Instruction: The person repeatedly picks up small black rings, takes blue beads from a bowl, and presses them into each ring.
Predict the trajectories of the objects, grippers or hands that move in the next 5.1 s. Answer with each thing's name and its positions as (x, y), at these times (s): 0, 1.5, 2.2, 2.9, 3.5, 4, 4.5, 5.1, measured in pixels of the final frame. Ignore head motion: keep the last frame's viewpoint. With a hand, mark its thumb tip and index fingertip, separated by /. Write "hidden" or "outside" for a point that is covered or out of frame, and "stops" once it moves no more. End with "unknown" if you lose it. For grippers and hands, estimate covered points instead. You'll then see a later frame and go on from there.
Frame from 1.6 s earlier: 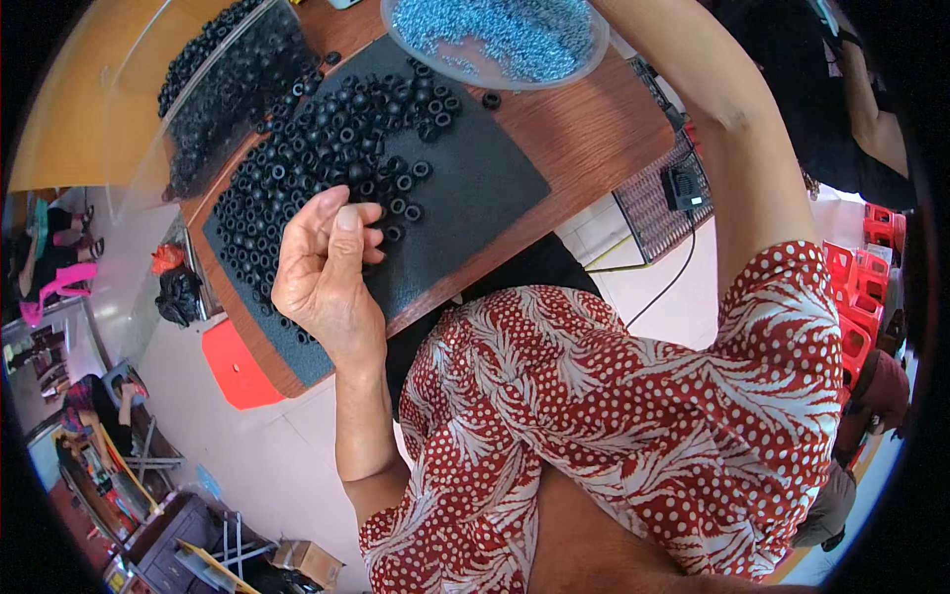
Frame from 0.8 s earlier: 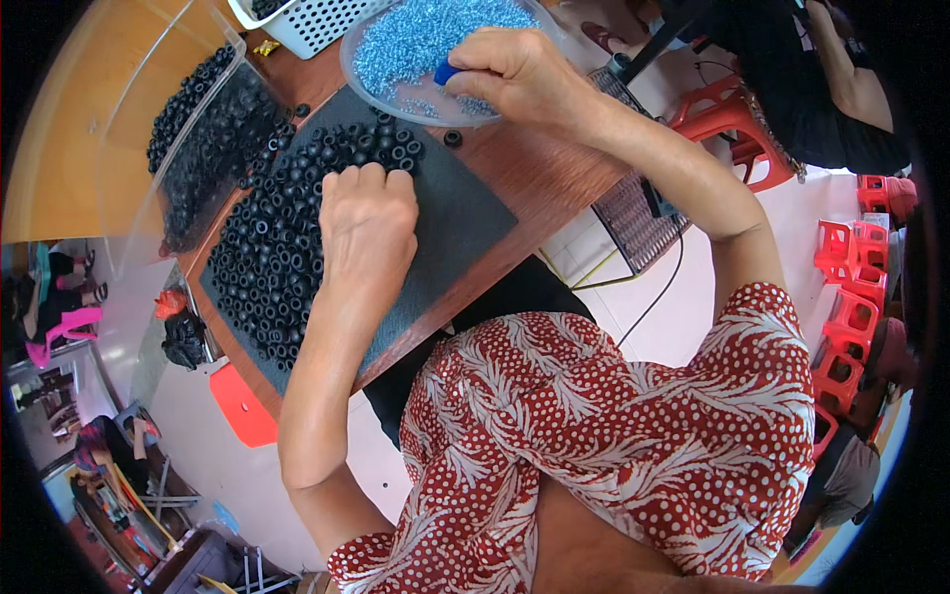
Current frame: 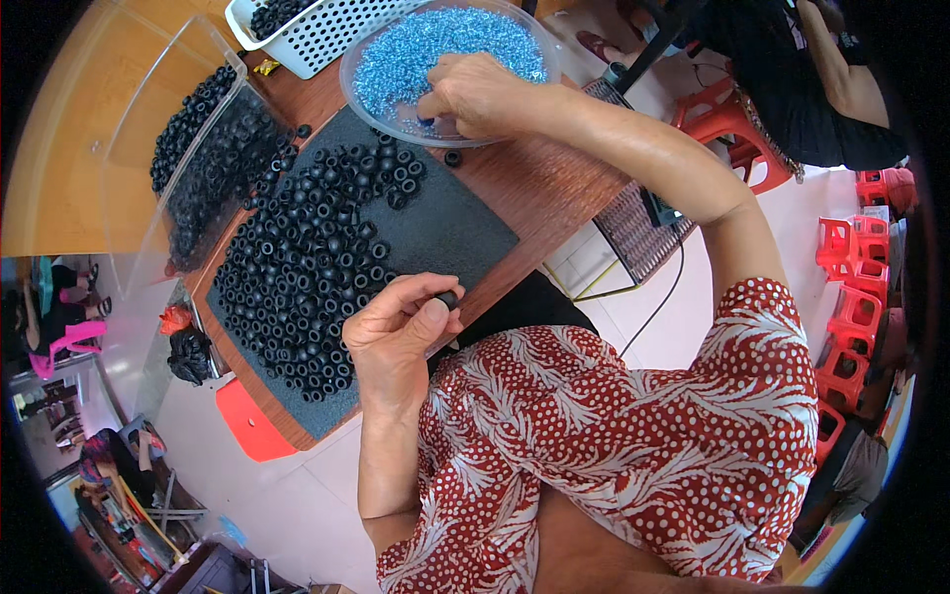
small black ring: (447, 300) (400, 273) (387, 274) (391, 272) (395, 276) (421, 285) (437, 286) (434, 286)
left hand: (449, 305)/(443, 276) (390, 282)/(393, 256) (375, 276)/(387, 250) (372, 277)/(384, 255) (380, 278)/(388, 258) (416, 289)/(424, 267) (426, 289)/(435, 270) (424, 288)/(431, 270)
right hand: (452, 112)/(438, 109) (431, 165)/(448, 140) (403, 283)/(411, 259) (408, 268)/(414, 250) (416, 272)/(419, 248) (430, 279)/(446, 258) (391, 225)/(393, 213) (378, 201)/(365, 199)

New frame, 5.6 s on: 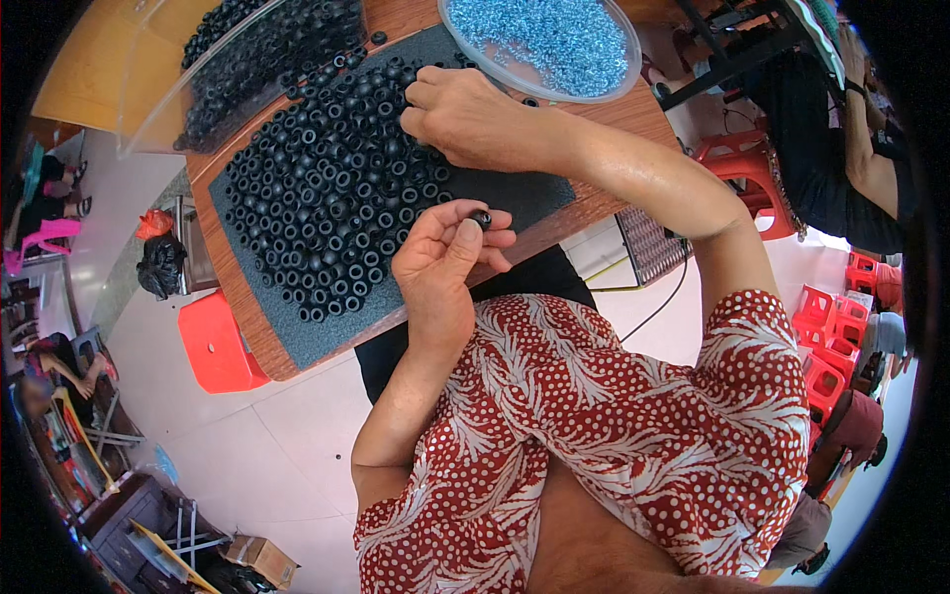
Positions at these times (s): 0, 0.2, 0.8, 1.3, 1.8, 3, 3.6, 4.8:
small black ring: (479, 220) (478, 219) (451, 195) (457, 195) (454, 193) (446, 190) (462, 196) (470, 200)
left hand: (470, 217)/(480, 204) (468, 217)/(478, 203) (440, 196)/(453, 183) (444, 197)/(453, 182) (443, 193)/(452, 177) (434, 193)/(448, 180) (444, 197)/(459, 178) (455, 205)/(466, 181)
right hand: (430, 134)/(431, 125) (432, 133)/(444, 120) (474, 165)/(468, 169) (476, 180)/(468, 175) (480, 182)/(475, 178) (487, 224)/(484, 197) (500, 189)/(496, 173) (493, 197)/(489, 189)

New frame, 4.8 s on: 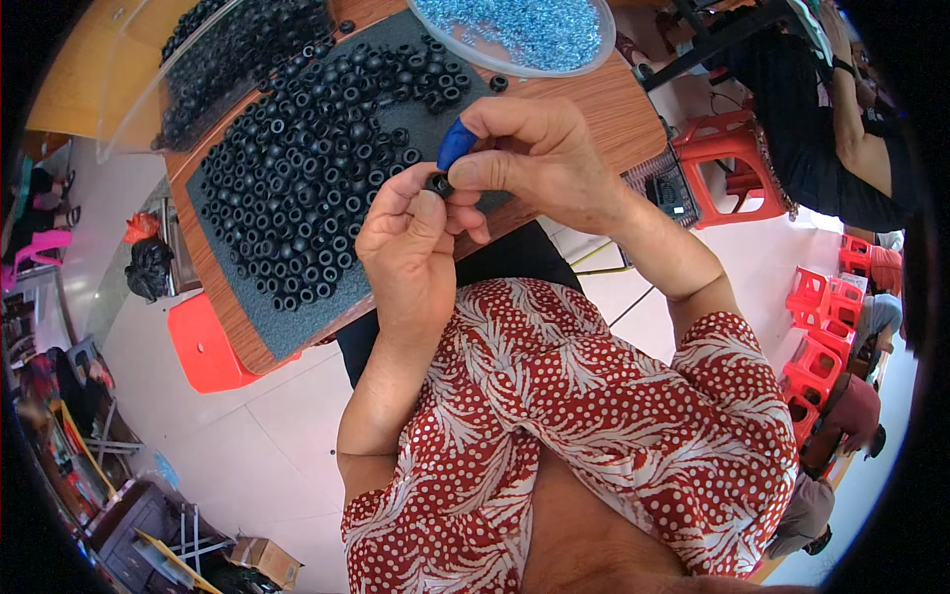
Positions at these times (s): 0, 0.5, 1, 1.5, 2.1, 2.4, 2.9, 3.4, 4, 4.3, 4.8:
small black ring: (439, 184) (438, 187) (442, 189) (445, 185) (445, 189) (449, 189) (457, 183) (456, 173) (454, 175) (453, 176) (456, 183)
left hand: (424, 190)/(436, 165) (432, 193)/(437, 170) (437, 189)/(442, 171) (441, 190)/(444, 169) (443, 189)/(445, 170) (445, 188)/(452, 174) (448, 177)/(460, 172) (435, 172)/(448, 166) (431, 165)/(447, 159) (420, 165)/(453, 164) (442, 176)/(470, 190)
right hand: (461, 179)/(457, 171) (470, 183)/(472, 161) (472, 184)/(465, 162) (477, 177)/(475, 157) (475, 180)/(477, 161) (478, 182)/(487, 164) (476, 172)/(486, 151) (477, 182)/(479, 143) (461, 197)/(473, 171) (462, 199)/(479, 169) (472, 207)/(480, 176)

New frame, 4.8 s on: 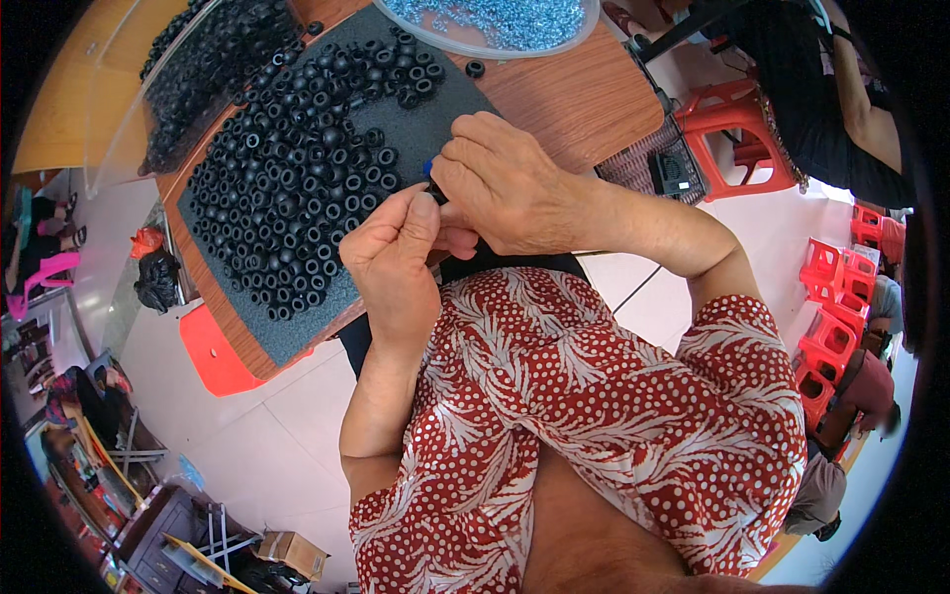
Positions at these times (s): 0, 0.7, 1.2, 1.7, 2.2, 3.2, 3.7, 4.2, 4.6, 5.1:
small black ring: (436, 193) (438, 174) (427, 182) (437, 204) hidden hidden hidden hidden hidden hidden
small black ring: hidden hidden hidden hidden hidden hidden (385, 128) (396, 163) (413, 181) (454, 218)
left hand: (421, 190)/(452, 197) (432, 171)/(461, 177) (403, 179)/(439, 185) (435, 206)/(458, 208) (404, 184)/(405, 174) (385, 158)/(394, 150) (380, 127)/(369, 101) (383, 162)/(376, 141) (411, 182)/(403, 154) (451, 215)/(452, 199)
right hand: (455, 214)/(459, 185) (462, 199)/(465, 170) (440, 208)/(443, 174) (465, 242)/(476, 215) (457, 178)/(483, 150) outside (436, 130)/(440, 103) (422, 164)/(421, 140) (436, 174)/(433, 160) (469, 77)/(470, 62)

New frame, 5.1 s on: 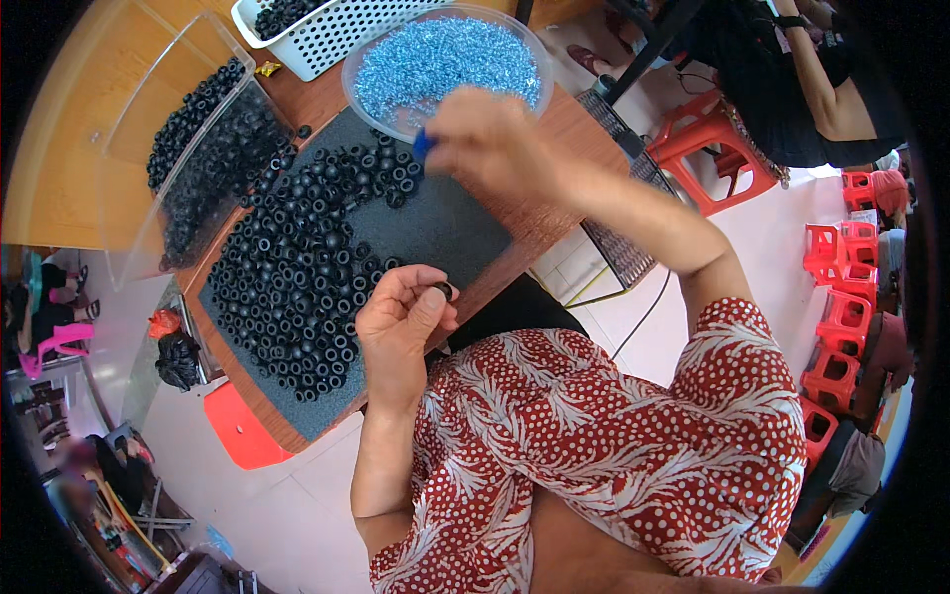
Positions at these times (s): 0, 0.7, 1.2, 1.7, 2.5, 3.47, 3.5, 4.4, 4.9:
small black ring: (442, 291) (444, 285) (438, 278) (418, 270) (404, 270) (397, 277) (397, 278) (400, 284) (405, 281)
left hand: (439, 289)/(439, 274) (445, 285)/(446, 264) (439, 279)/(442, 263) (414, 271)/(422, 256) (402, 275)/(394, 255) (396, 283)/(391, 260) (396, 283)/(391, 260) (395, 288)/(397, 268) (401, 286)/(402, 265)
right hand: (437, 160)/(436, 146) (424, 107)/(419, 102) (430, 103)/(427, 91) (417, 114)/(419, 115) (413, 252)/(406, 240) (416, 265)/(415, 259) (415, 265)/(416, 260) (362, 215)/(358, 204) (368, 210)/(355, 208)

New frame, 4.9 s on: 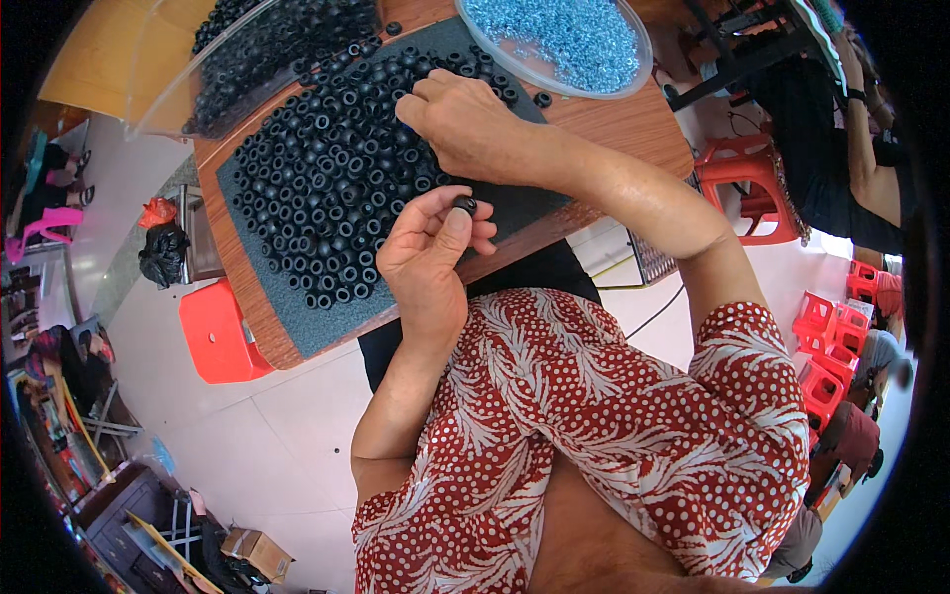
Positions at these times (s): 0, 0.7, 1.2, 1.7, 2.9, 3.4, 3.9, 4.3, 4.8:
small black ring: (465, 205) (452, 190) (463, 186) (466, 186) (468, 187) (466, 189) (465, 191) (470, 185) (475, 188)
left hand: (461, 208)/(464, 188) (445, 194)/(453, 172) (460, 190)/(462, 170) (461, 189)/(467, 170) (464, 186)/(471, 171) (466, 188)/(470, 173) (465, 188)/(470, 177) (464, 181)/(470, 168) (457, 183)/(468, 173)
right hand: (434, 127)/(423, 121) (482, 173)/(478, 162) (491, 184)/(485, 164) (496, 183)/(494, 162) (492, 179)/(493, 162) (494, 181)/(496, 165) (490, 186)/(497, 170) (489, 174)/(493, 157) (495, 194)/(499, 166)

